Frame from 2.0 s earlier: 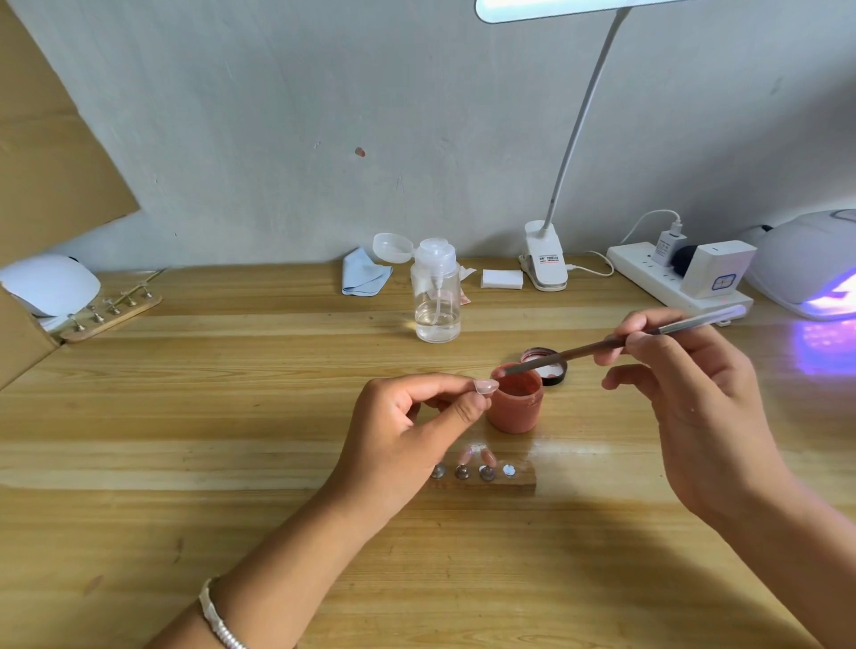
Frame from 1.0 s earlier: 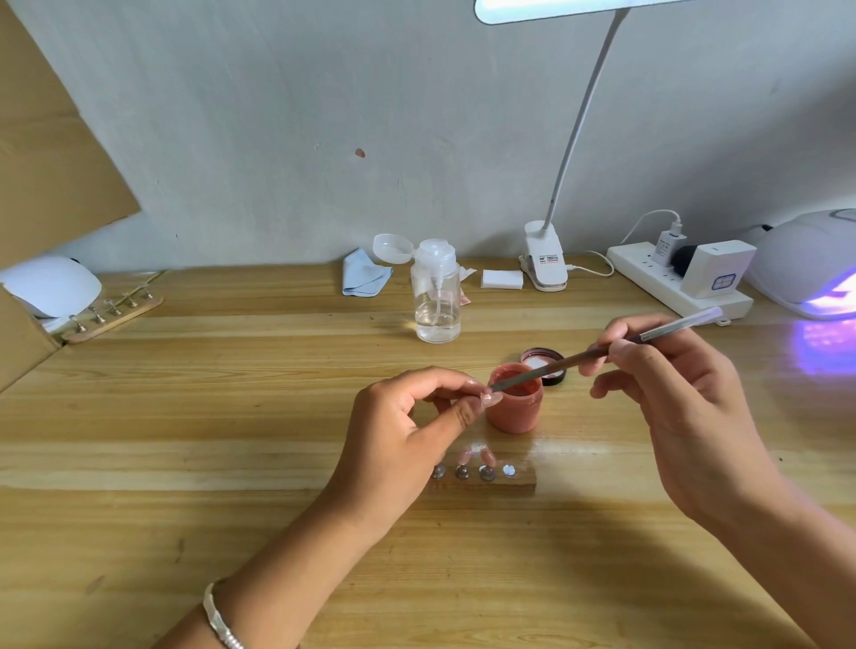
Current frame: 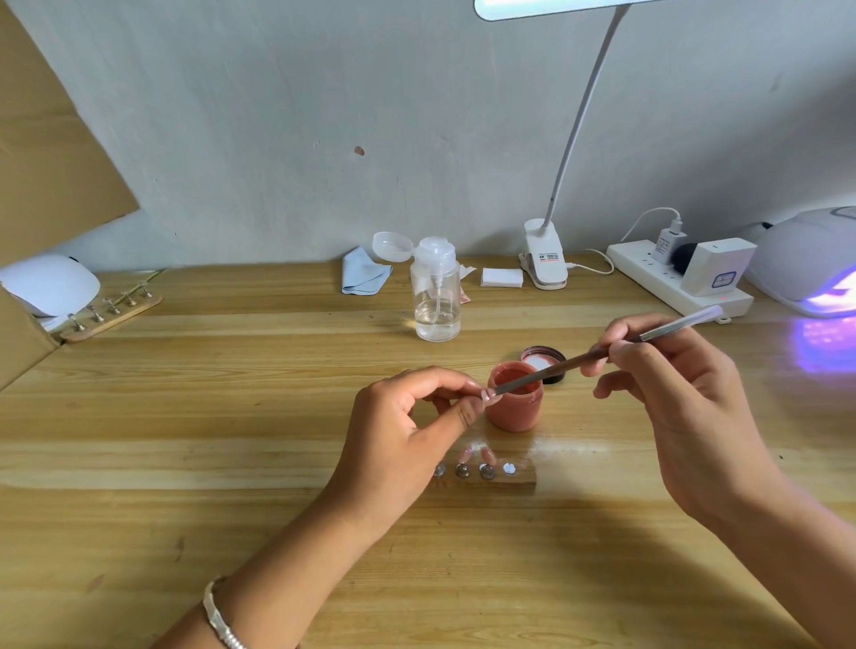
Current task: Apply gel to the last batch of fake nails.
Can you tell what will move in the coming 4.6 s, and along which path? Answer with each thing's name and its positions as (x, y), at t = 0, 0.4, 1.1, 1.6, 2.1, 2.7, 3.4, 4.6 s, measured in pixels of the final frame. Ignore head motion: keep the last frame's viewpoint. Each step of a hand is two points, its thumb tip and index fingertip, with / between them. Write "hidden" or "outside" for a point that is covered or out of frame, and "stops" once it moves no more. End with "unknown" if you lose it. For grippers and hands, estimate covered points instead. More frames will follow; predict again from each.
thin nail gel brush: (606, 351) (606, 351) (621, 343) (620, 345) (622, 343) (616, 344) (610, 347) (599, 351)
pink fake nail on metal stand: (490, 396) (488, 395) (484, 385) (483, 381) (482, 377) (479, 377) stops
left hand: (484, 406)/(488, 393) (485, 405)/(485, 397) (481, 403)/(486, 395) (477, 393)/(483, 385) (476, 392)/(478, 384) stops
right hand: (605, 342)/(606, 346) (612, 350)/(605, 343) (620, 337)/(625, 335) (630, 342)/(623, 336) (632, 339)/(625, 335) (624, 340)/(619, 336) (619, 344)/(613, 338) (601, 348)/(598, 344)

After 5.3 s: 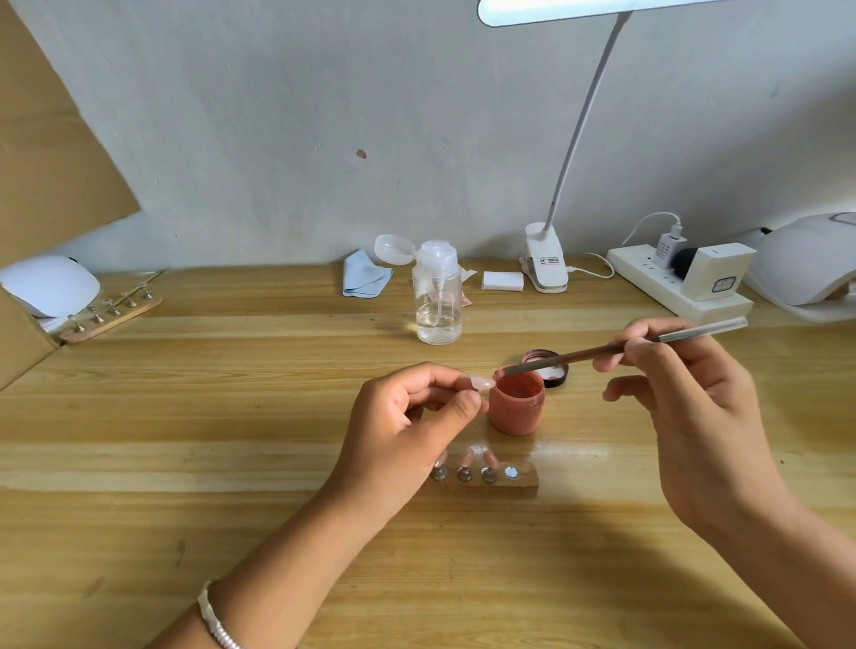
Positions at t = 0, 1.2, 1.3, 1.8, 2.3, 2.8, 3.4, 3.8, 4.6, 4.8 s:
thin nail gel brush: (621, 348) (612, 349) (604, 351) (591, 357) (587, 362) (591, 363) (609, 356) (606, 358) (595, 362) (601, 358)
pink fake nail on metal stand: (481, 384) (489, 390) (490, 393) (492, 395) (494, 399) (498, 409) (497, 406) (495, 403) (493, 394) (493, 394)
left hand: (479, 394)/(482, 389) (484, 398)/(491, 386) (481, 403)/(490, 395) (485, 408)/(493, 402) (484, 410)/(493, 402) (490, 416)/(489, 405) (488, 412)/(489, 405) (492, 412)/(493, 402) (487, 407)/(493, 398) (487, 407)/(494, 396)
right hand: (621, 339)/(626, 340) (634, 332)/(618, 336) (628, 332)/(612, 338) (613, 339)/(593, 346) (606, 341)/(592, 363) (611, 342)/(599, 351) (623, 330)/(617, 346) (617, 333)/(610, 348) (610, 340)/(603, 357) (616, 339)/(611, 356)

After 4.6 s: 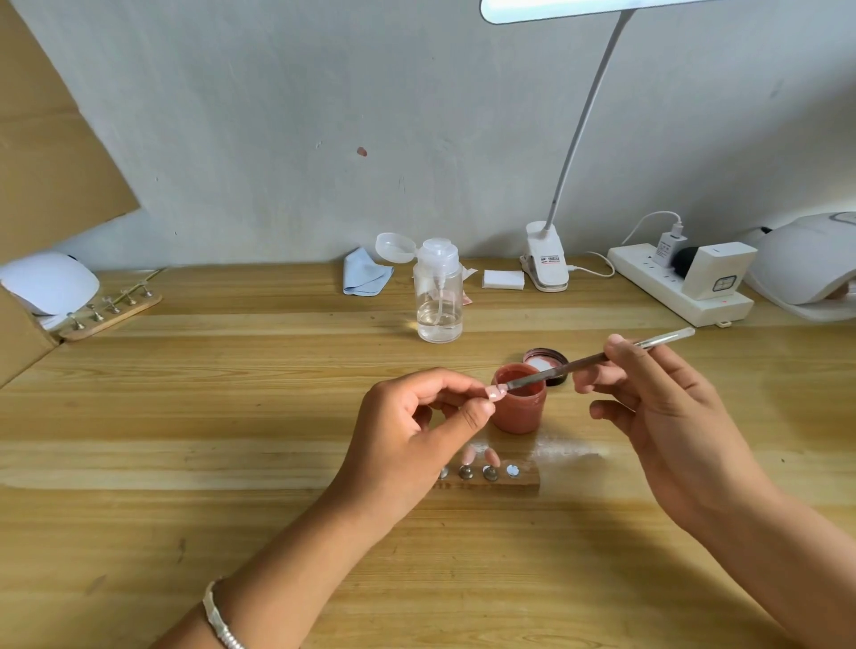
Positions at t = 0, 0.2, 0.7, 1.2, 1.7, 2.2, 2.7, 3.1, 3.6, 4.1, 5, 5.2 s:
pink fake nail on metal stand: (495, 392) (495, 392) (493, 393) (494, 395) (494, 396) (495, 400) (496, 400) (498, 407) (498, 410) (497, 410) (494, 398) (495, 397)

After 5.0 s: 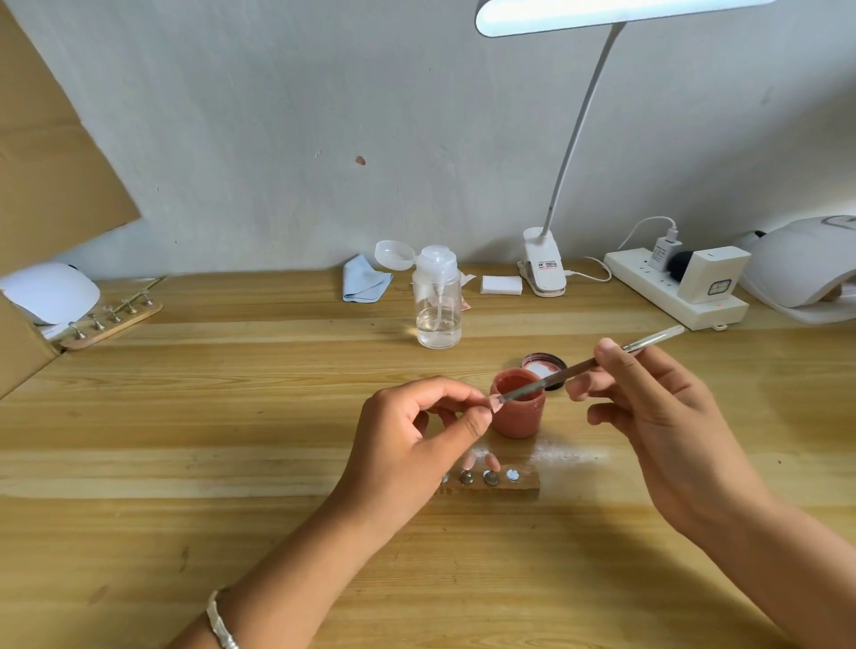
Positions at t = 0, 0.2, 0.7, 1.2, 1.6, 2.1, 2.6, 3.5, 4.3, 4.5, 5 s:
thin nail gel brush: (590, 364) (603, 361) (592, 363) (592, 365) (599, 365) (622, 357) (624, 358) (624, 361) (631, 354) (629, 339) (630, 357)
pink fake nail on metal stand: (494, 403) (494, 402) (494, 399) (493, 396) (494, 395) (499, 409) (535, 468) (519, 462) stops
left hand: (487, 415)/(493, 409) (491, 415)/(494, 412) (487, 413)/(493, 405) (491, 410)/(498, 400) (490, 411)/(496, 401) (504, 422)/(505, 419) (534, 470)/(531, 472) (536, 475)/(511, 462) (534, 493)/(500, 456) (526, 502)/(482, 435) (491, 503)/(476, 458)
right hand: (607, 343)/(592, 364) (618, 338)/(613, 357) (610, 342)/(598, 364) (611, 344)/(597, 362) (614, 344)/(608, 364) (637, 331)/(639, 352) (635, 334)/(640, 354) (633, 338)/(641, 356) (644, 330)/(646, 345) (648, 319)/(638, 330) (627, 352)/(620, 355)

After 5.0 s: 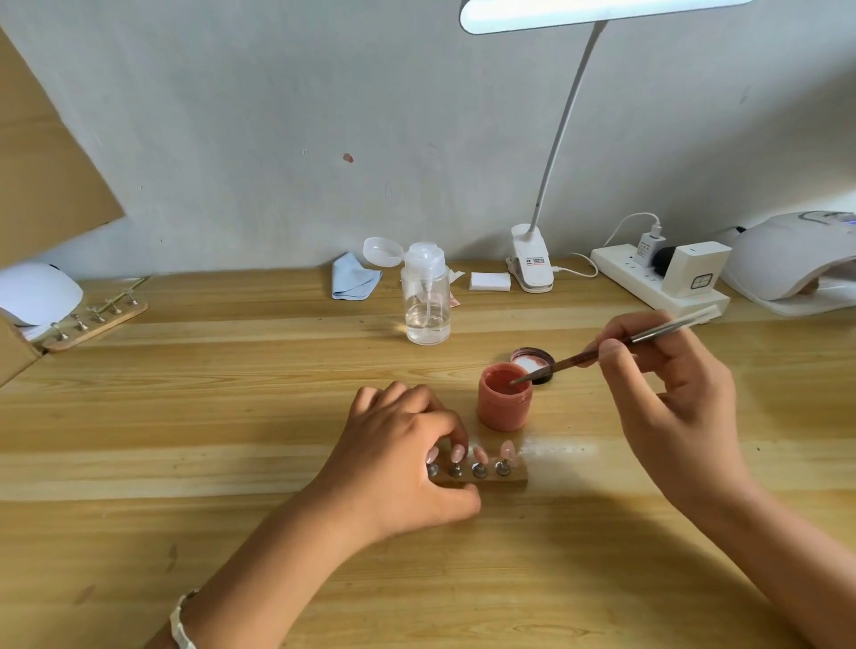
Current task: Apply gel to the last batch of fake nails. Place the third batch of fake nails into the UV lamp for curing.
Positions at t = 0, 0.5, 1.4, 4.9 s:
thin nail gel brush: (613, 348) (629, 345) (624, 339) (646, 239)
right hand: (610, 343)/(603, 346) (628, 341)/(616, 347) (614, 316)/(612, 332) unknown

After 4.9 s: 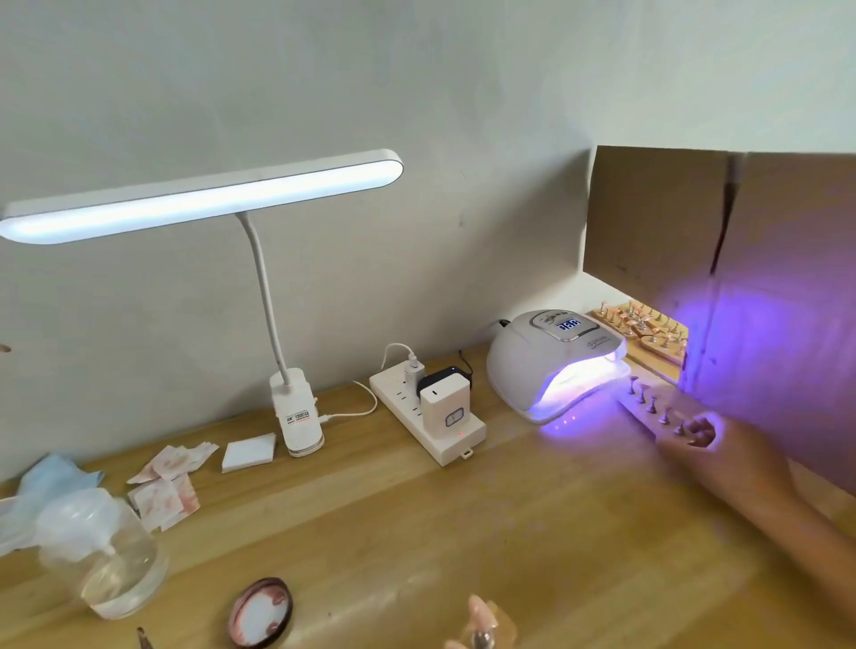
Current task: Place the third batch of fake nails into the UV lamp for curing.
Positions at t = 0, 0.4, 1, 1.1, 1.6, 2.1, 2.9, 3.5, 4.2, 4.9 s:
pink fake nail on metal stand: hidden (537, 548) (512, 509) (510, 508) (510, 515) (519, 517) (579, 387) hidden hidden hidden
wooden holder with fake nails: hidden (516, 603) (495, 548) (494, 548) (495, 548) (492, 551) (607, 401) (577, 376) (567, 378) (564, 375)
wooden holder with fake nails: hidden (661, 386) (644, 361) (643, 357) (629, 354) (635, 348) stops

